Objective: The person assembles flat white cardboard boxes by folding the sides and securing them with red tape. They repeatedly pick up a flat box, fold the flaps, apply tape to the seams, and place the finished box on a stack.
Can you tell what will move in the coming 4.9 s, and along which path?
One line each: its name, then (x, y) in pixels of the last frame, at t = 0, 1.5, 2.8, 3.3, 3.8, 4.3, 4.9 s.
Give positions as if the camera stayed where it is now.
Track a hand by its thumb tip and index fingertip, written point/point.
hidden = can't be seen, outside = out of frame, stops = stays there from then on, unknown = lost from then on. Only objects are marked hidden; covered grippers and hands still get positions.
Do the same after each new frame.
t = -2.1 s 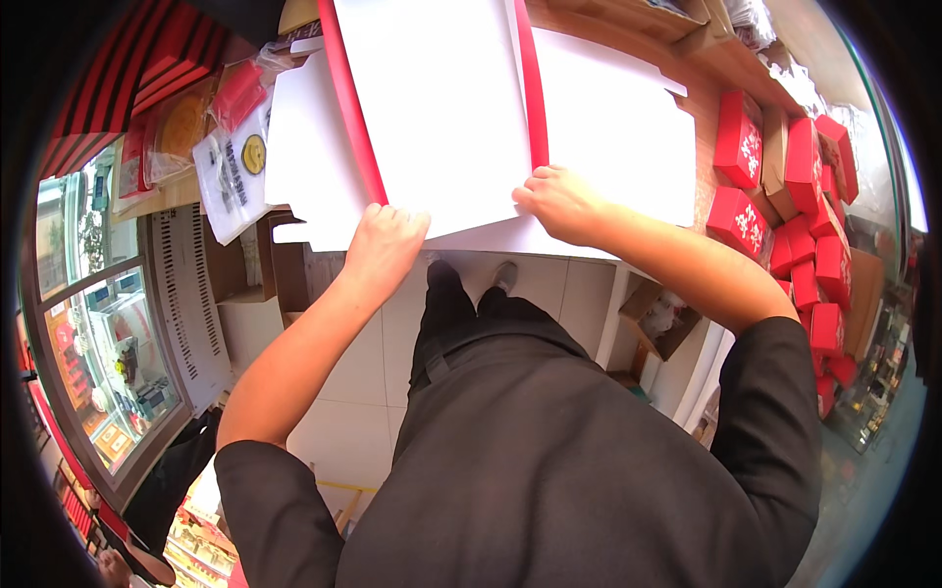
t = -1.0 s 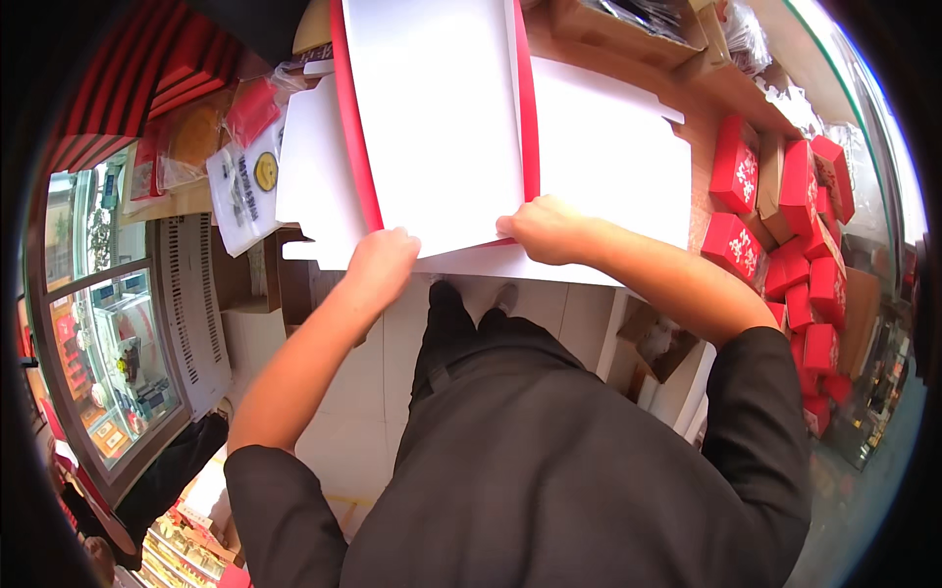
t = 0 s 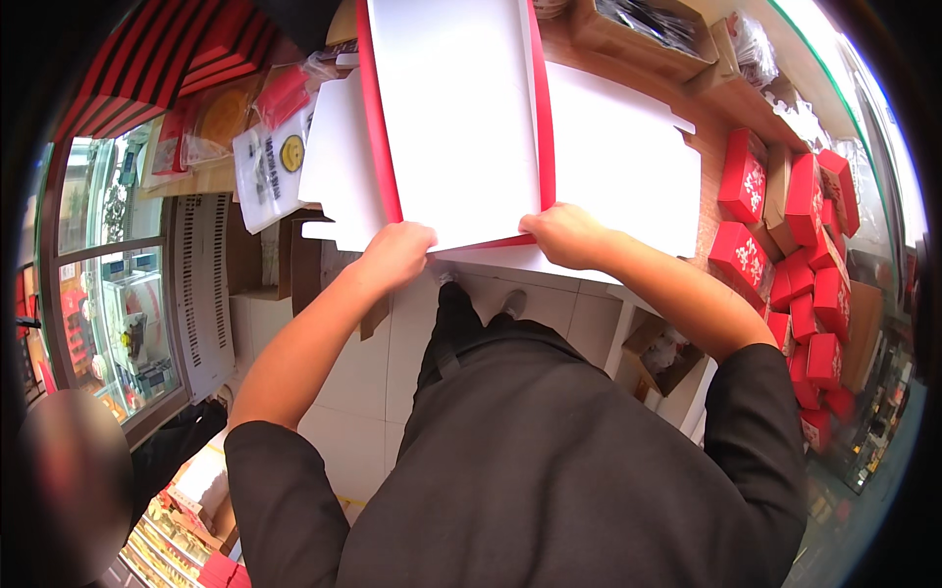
red and white cardboard box tray: (455, 103) (454, 88) (478, 87) (480, 78) (449, 92) (448, 103) (448, 84)
left hand: (414, 254)/(422, 250) (441, 242)/(436, 243) (453, 235)/(460, 227) (464, 237)/(469, 229) (447, 242)/(452, 234) (452, 240)/(457, 237) (454, 248)/(466, 240)
right hand: (546, 236)/(531, 233) (540, 227)/(539, 226) (512, 224)/(503, 221) (512, 225)/(506, 225) (494, 247)/(486, 238) (529, 248)/(517, 233) (516, 136)/(536, 112)

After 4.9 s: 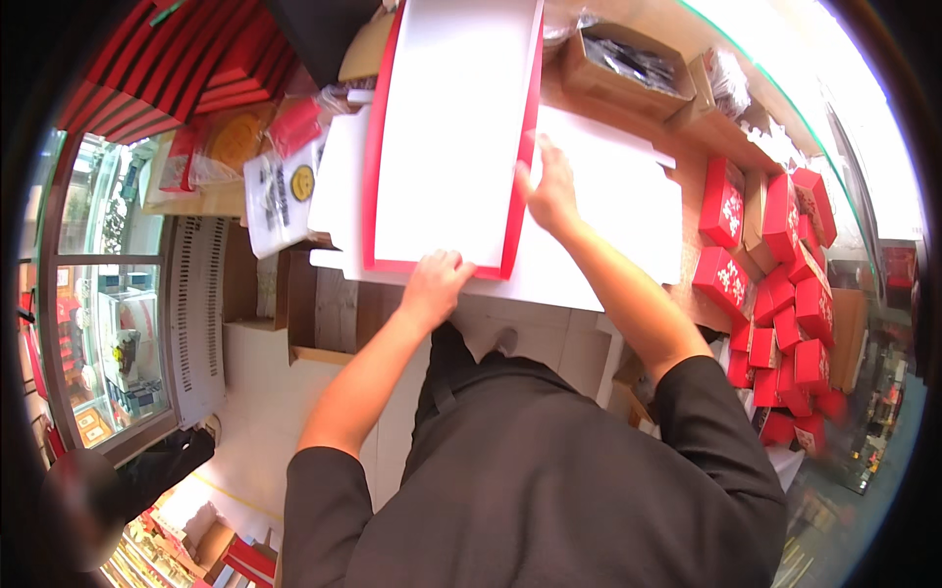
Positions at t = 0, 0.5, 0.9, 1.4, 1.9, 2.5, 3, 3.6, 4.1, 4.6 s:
red and white cardboard box tray: (456, 125) (509, 139) (550, 229) (533, 233) (502, 142) (479, 150) (476, 148) (475, 156) stops
left hand: (456, 280)/(468, 272) (431, 334)/(441, 325) (358, 271)/(351, 262) (537, 362)/(528, 348) (419, 242)/(422, 246) (402, 233)/(387, 240) (402, 267)/(383, 259) (398, 270)/(385, 270) (386, 291)/(401, 277) (387, 288)/(398, 278)
right hand: (517, 176)/(535, 153) (580, 191)/(561, 188) (516, 334)/(498, 330) (650, 279)/(652, 276) (585, 232)/(581, 227) (547, 240)/(560, 246) (543, 266)/(554, 276) (539, 271)/(551, 273) (553, 291)/(541, 279) (560, 285)/(545, 274)

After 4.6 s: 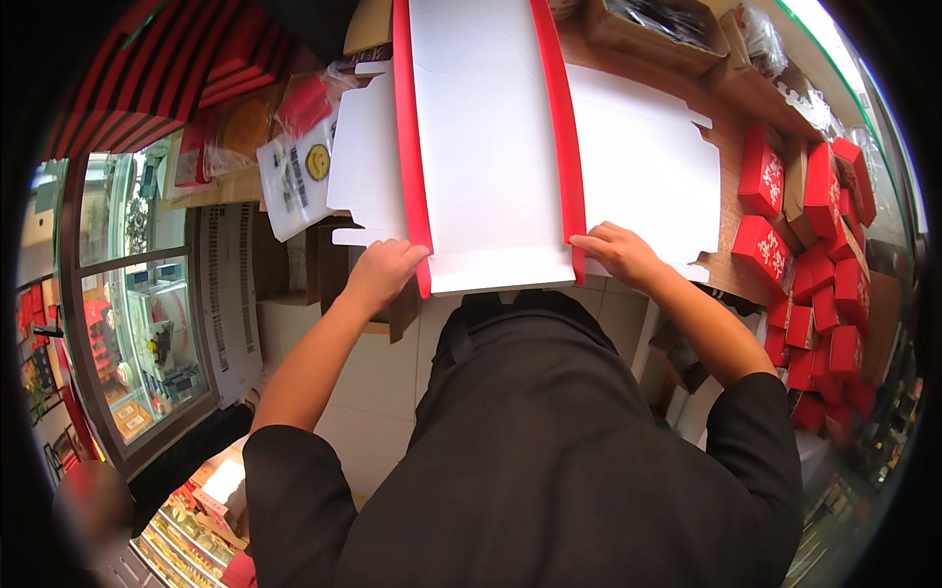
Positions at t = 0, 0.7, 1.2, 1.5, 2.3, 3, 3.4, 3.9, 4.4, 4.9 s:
red and white cardboard box tray: (487, 125) (482, 74) (487, 84) (482, 95) (486, 104) (486, 117) (487, 118) (482, 92) (486, 88) (498, 82)
left hand: (411, 263)/(422, 252) (354, 227)/(373, 212) (403, 236)/(412, 224) (428, 234)/(432, 229) (430, 250)/(435, 247) (450, 249)/(445, 254) (456, 253)/(451, 256) (440, 240)/(451, 234) (457, 231)/(457, 224) (482, 242)/(485, 240)
right hand: (591, 252)/(575, 240) (633, 205)/(612, 196) (588, 219)/(583, 210) (572, 219)/(567, 216) (575, 239)/(573, 233) (566, 240)/(565, 240) (571, 242)/(561, 241) (567, 235)/(557, 235) (549, 221)/(549, 217) (545, 238)/(543, 234)

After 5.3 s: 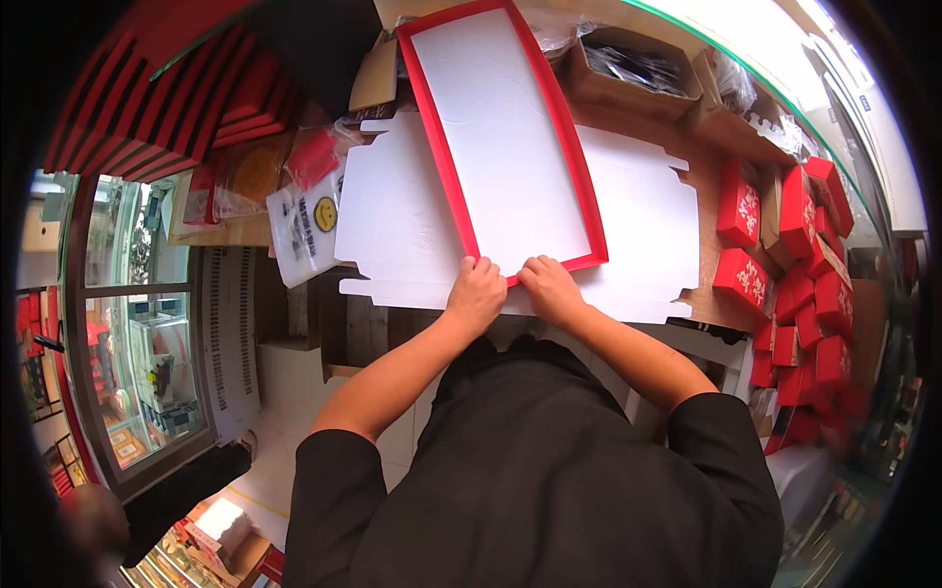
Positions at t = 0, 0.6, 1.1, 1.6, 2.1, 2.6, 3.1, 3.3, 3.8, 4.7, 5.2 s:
red and white cardboard box tray: (500, 140) (502, 153) (503, 151) (503, 149) (459, 142) (455, 148) (453, 160) (453, 161) (461, 139) (501, 180) (372, 49)
left hand: (495, 290)/(492, 288) (471, 281)/(478, 275) (474, 284)/(474, 279) (481, 294)/(474, 292) (459, 284)/(460, 278) (470, 282)/(476, 279) (473, 282)/(476, 279) (472, 282)/(477, 278) (404, 232)/(392, 212) (437, 297)/(432, 292) (359, 368)/(343, 346)
right hand: (527, 287)/(521, 284) (516, 287)/(511, 287) (515, 285)/(514, 288) (517, 289)/(512, 287) (499, 287)/(495, 283) (500, 290)/(505, 284) (520, 285)/(510, 270) (520, 288)/(514, 270) (519, 230)/(528, 202) (571, 294)/(571, 289) (598, 341)/(600, 321)

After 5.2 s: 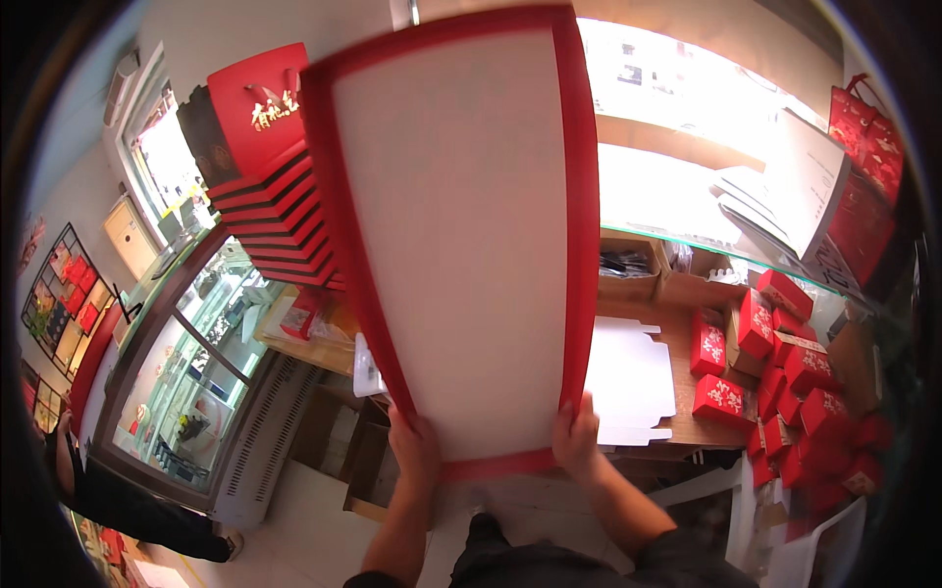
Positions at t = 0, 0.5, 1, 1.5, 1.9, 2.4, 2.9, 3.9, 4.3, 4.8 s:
red and white cardboard box tray: (464, 243) (386, 52) (354, 58) (374, 62) (372, 62) (357, 107) hidden hidden hidden hidden
flat white and red cardboard box blank: (626, 379) (626, 379) (626, 379) (626, 379) (626, 379) (626, 379) (626, 379) (626, 379) (551, 378) (545, 377)
left hand: (414, 410)/(407, 399) (253, 112)/(263, 89) (294, 77)/(288, 72) (320, 81)/(315, 74) (323, 84)/(318, 76) (334, 174)/(304, 147) (495, 452)/(511, 418) (493, 444)/(501, 425) (496, 438)/(504, 426) (497, 434)/(499, 425)
right hand: (566, 403)/(565, 387) (471, 41)/(468, 21) (367, 15)/(406, 17) (398, 44)/(425, 39) (406, 39)/(431, 34) (452, 152)/(453, 126) (593, 463)/(588, 429) (583, 458)/(585, 440) (590, 451)/(588, 442) (597, 446)/(592, 438)

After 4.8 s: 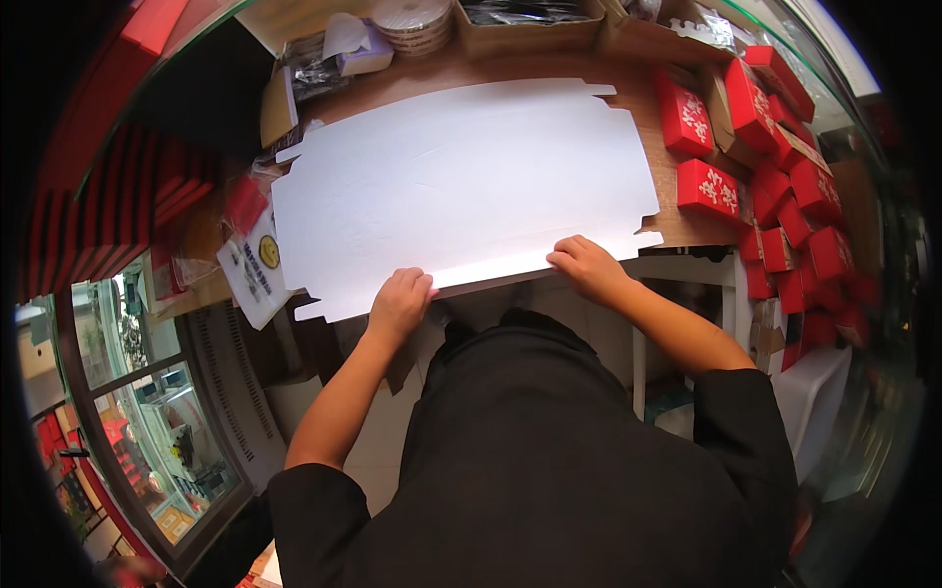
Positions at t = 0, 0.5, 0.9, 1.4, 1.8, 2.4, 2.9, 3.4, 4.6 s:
left hand: (430, 291)/(428, 279) (407, 279)/(397, 279) (403, 252)/(383, 246) (466, 256)/(454, 263) (387, 264)/(381, 275) (368, 268)/(361, 280) stops
right hand: (565, 266)/(555, 258) (575, 250)/(564, 242) (567, 221)/(583, 205) (468, 257)/(483, 260) (555, 227)/(569, 237) (594, 218)/(606, 230) (604, 215)/(615, 226) (605, 217)/(614, 226) (593, 216)/(600, 226)

